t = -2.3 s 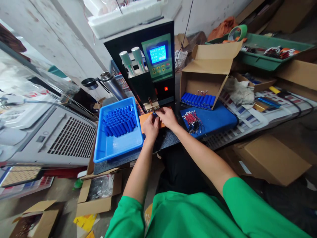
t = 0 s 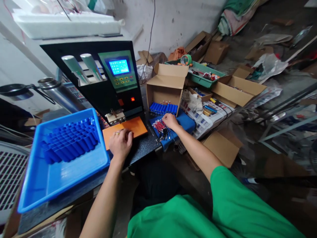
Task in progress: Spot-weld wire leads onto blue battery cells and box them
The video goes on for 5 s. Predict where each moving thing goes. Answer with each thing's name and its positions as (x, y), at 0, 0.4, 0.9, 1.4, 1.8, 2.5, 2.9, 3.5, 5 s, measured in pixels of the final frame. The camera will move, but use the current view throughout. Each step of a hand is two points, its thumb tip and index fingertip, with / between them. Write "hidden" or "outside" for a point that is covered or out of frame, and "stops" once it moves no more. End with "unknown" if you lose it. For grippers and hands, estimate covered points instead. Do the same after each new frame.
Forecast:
blue battery cell: hidden hidden hidden hidden hidden hidden hidden (90, 163) (123, 131)
thin wire lead: hidden hidden hidden (148, 128) (135, 135) (132, 146) (140, 147) (142, 148) (128, 126)
left hand: (131, 132)/(129, 130) (131, 133)/(129, 130) (131, 132)/(129, 130) (137, 138)/(136, 135) (137, 141)/(137, 141) (130, 150)/(132, 151) (91, 154)/(89, 143) (93, 163)/(88, 163) (127, 131)/(126, 127)
right hand: (163, 118)/(162, 120) (158, 126)/(158, 126) (159, 118)/(160, 120) (145, 120)/(148, 123) (133, 133)/(136, 136) (131, 148)/(133, 148) (138, 146)/(141, 148) (140, 145)/(143, 147) (127, 123)/(128, 126)

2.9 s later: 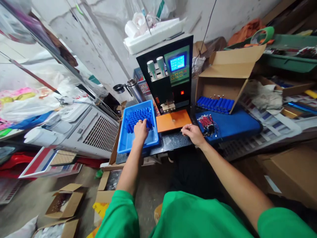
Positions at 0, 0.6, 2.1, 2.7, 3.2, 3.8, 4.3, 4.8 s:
blue battery cell: hidden (147, 134) (170, 115) (170, 114) (170, 114) (170, 114) (171, 114) (173, 115)
thin wire lead: (183, 131) (185, 132) (175, 111) (174, 111) (174, 111) (174, 111) (176, 115) hidden
left hand: (147, 128)/(146, 120) (148, 134)/(145, 133) (173, 116)/(173, 112) (173, 116)/(172, 111) (173, 115)/(173, 112) (173, 115)/(173, 111) (174, 115)/(173, 113) (174, 126)/(174, 127)
right hand: (182, 129)/(184, 132) (184, 129)/(185, 132) (174, 109)/(175, 111) (172, 110)/(173, 112) (172, 110)/(172, 112) (173, 112)/(174, 114) (175, 114)/(177, 117) (175, 110)/(179, 116)

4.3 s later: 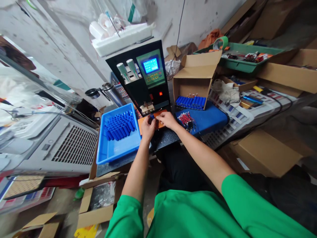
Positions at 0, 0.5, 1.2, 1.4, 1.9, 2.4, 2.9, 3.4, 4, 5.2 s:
left hand: (155, 118)/(154, 116) (156, 129)/(156, 129) (155, 125)/(155, 128) (154, 125)/(155, 127) (158, 124)/(156, 116) (156, 118)/(155, 119) (156, 118)/(156, 117) (155, 119)/(154, 115) (154, 119)/(154, 115) (155, 119)/(155, 118)
right hand: (156, 117)/(159, 120) (155, 114)/(160, 118) (155, 124)/(156, 125) (155, 122)/(157, 124) (159, 113)/(163, 117) (159, 113)/(162, 117) (155, 112)/(158, 116) (152, 113)/(154, 115) (152, 113)/(154, 116) unknown

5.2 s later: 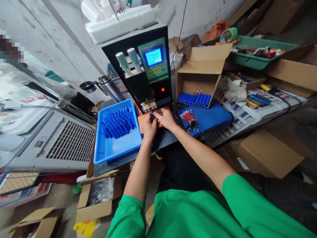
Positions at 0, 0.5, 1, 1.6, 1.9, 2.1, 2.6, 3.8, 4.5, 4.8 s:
blue battery cell: (152, 116) (157, 115) (194, 93) hidden hidden hidden hidden hidden hidden hidden
gold cigarette pack: (254, 103) hidden hidden hidden hidden hidden hidden (164, 178) (167, 186) (160, 183)
blue lighter: (261, 99) hidden hidden hidden hidden hidden hidden (177, 178) (173, 174) (172, 176)
left hand: (156, 117)/(156, 116) (158, 119)/(156, 116) (159, 117)/(156, 116) (158, 115)/(155, 114) (158, 114)/(156, 113) (158, 113)/(154, 113) (156, 114)/(152, 113) (163, 181)/(164, 178) (170, 187)/(158, 172) (166, 184)/(153, 176)

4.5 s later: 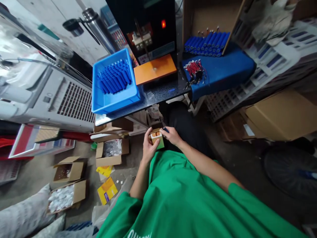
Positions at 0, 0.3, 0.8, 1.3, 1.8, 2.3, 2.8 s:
gold cigarette pack: (157, 138) (150, 135) (156, 135) (159, 135) (153, 137) (158, 138) (161, 139)
blue lighter: (165, 130) (164, 132) (164, 133) (167, 128) (177, 126) (186, 136) (205, 154)
white cigarette: hidden hidden hidden (162, 132) (167, 134) (166, 207) (164, 204)
left hand: (160, 139)/(150, 127) (157, 137)/(144, 131) (159, 139)/(153, 133) (162, 139)/(155, 132) (156, 136)/(144, 130) (161, 137)/(149, 130) (162, 137)/(154, 136)
right hand: (160, 129)/(161, 133) (158, 131)/(158, 133) (160, 132)/(159, 134) (162, 127)/(162, 127) (165, 126)/(168, 128) unknown

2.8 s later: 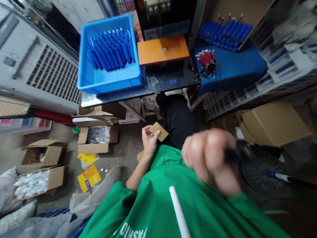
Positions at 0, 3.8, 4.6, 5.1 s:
gold cigarette pack: (158, 132) (250, 117) (196, 116) (308, 40)
blue lighter: (235, 155) (191, 138) (202, 113) outside
left hand: (160, 130)/(151, 127) (217, 80)/(231, 124) (199, 111)/(196, 106) (203, 115)/(201, 116)
right hand: (208, 135)/(190, 132) (197, 122)/(195, 110) (197, 118)/(199, 104) (293, 50)/(310, 39)

